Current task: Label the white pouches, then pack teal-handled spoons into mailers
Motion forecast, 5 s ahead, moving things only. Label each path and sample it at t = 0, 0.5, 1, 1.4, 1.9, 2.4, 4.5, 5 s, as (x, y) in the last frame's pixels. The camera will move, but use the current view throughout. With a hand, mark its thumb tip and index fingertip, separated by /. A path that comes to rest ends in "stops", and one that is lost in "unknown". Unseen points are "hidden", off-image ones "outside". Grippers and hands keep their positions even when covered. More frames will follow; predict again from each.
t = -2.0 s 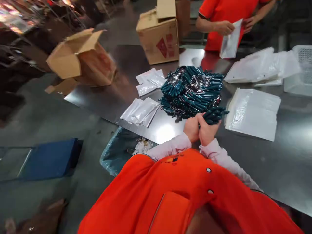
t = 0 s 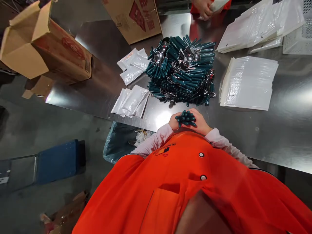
bunch of teal-handled spoons: (186, 119) (185, 115) (182, 117) (161, 111) (159, 111) (190, 105) (183, 118) (169, 115)
few teal-handled spoons: hidden hidden (195, 114) (195, 108) (193, 56) hidden hidden hidden
white bubble mailer: (250, 83) (250, 83) (250, 83) (250, 83) (250, 83) (250, 83) (203, 113) (192, 116)
left hand: (189, 123)/(185, 120) (189, 120)/(184, 119) (188, 122)/(185, 119) (170, 106)/(168, 111) (167, 107)/(164, 113) (194, 108)/(188, 109) (180, 121)/(179, 114) (178, 121)/(178, 113)
right hand: (180, 127)/(183, 117) (185, 122)/(187, 108) (190, 112)/(192, 111) (198, 106)/(200, 105) (194, 63)/(191, 64) (183, 120)/(189, 85) (188, 118)/(186, 116) (183, 120)/(182, 112)

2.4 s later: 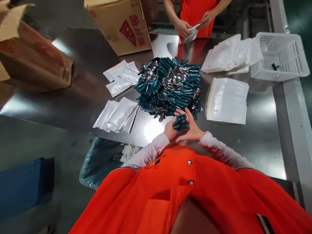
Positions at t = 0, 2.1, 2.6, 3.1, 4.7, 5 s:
bunch of teal-handled spoons: (181, 124) (174, 132) (160, 130) hidden hidden hidden
white bubble mailer: (229, 101) (193, 129) (184, 135) (172, 133) (168, 141) (171, 141)
left hand: (184, 126)/(179, 126) (171, 136)/(170, 127) (169, 137)/(169, 128) (172, 126)/(175, 110) unknown
right hand: (176, 141)/(180, 106) (179, 132)/(177, 129) (174, 136)/(173, 127) (161, 138)/(161, 131) (174, 127)/(174, 126) (178, 126)/(179, 127)

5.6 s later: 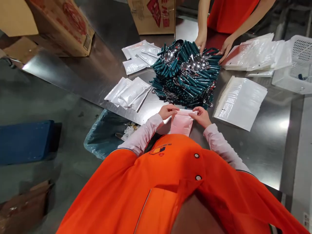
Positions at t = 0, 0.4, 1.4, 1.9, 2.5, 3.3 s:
white bubble mailer: (181, 124) (181, 121) (138, 76) (138, 76) hidden hidden
left hand: (178, 112)/(179, 109) (183, 115)/(182, 117) (182, 73)/(185, 70) unknown
right hand: (189, 114)/(191, 110) (186, 112)/(185, 114) (186, 124)/(184, 123) (190, 123)/(189, 123) (193, 122)/(192, 122) (207, 80)/(206, 77)

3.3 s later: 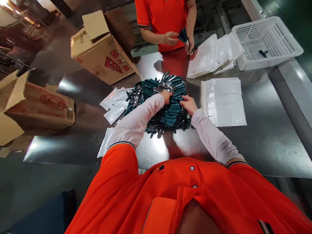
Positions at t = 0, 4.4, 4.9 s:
bunch of teal-handled spoons: (175, 98) (179, 155) (181, 153)
left hand: (166, 104)/(172, 98) (182, 155)/(177, 154) (183, 164)/(179, 154)
right hand: (179, 102)/(176, 99) (166, 165)/(173, 150) (177, 146)/(181, 143)

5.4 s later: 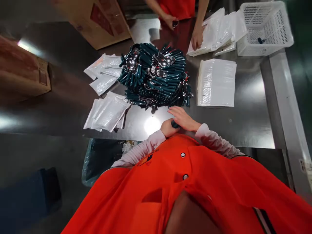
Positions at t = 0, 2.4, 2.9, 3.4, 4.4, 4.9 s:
bunch of teal-handled spoons: (175, 124) hidden (159, 112) (164, 113) (176, 117) (177, 117)
white bubble mailer: (218, 83) (199, 118) (188, 125) (182, 128) (171, 133) (174, 132)
right hand: (174, 115)/(171, 113) (173, 125)/(169, 122) (169, 117)/(173, 115) unknown

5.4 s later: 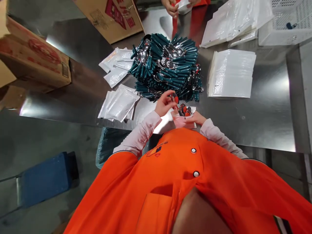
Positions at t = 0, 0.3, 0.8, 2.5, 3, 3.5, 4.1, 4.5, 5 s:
white bubble mailer: (185, 121) (185, 121) (186, 123) (168, 118) (167, 118) (168, 121) (165, 122) (112, 104) (113, 99)
single teal-handled spoon: (176, 104) (182, 111) hidden hidden hidden hidden hidden hidden hidden
left hand: (178, 103)/(178, 93) (180, 110)/(184, 106) (181, 117)/(183, 112) (127, 122)/(129, 122) (165, 108)/(164, 106) (166, 107)/(166, 107) (173, 108)/(169, 113) (122, 89)/(115, 85) (130, 105)/(124, 100)
right hand: (183, 122)/(180, 114) (183, 123)/(181, 115) (190, 115)/(186, 115) (178, 106)/(179, 106) (181, 108)/(183, 109) (185, 107)/(184, 107) (176, 109)/(177, 110) (173, 119)/(174, 117) (183, 120)/(185, 119)

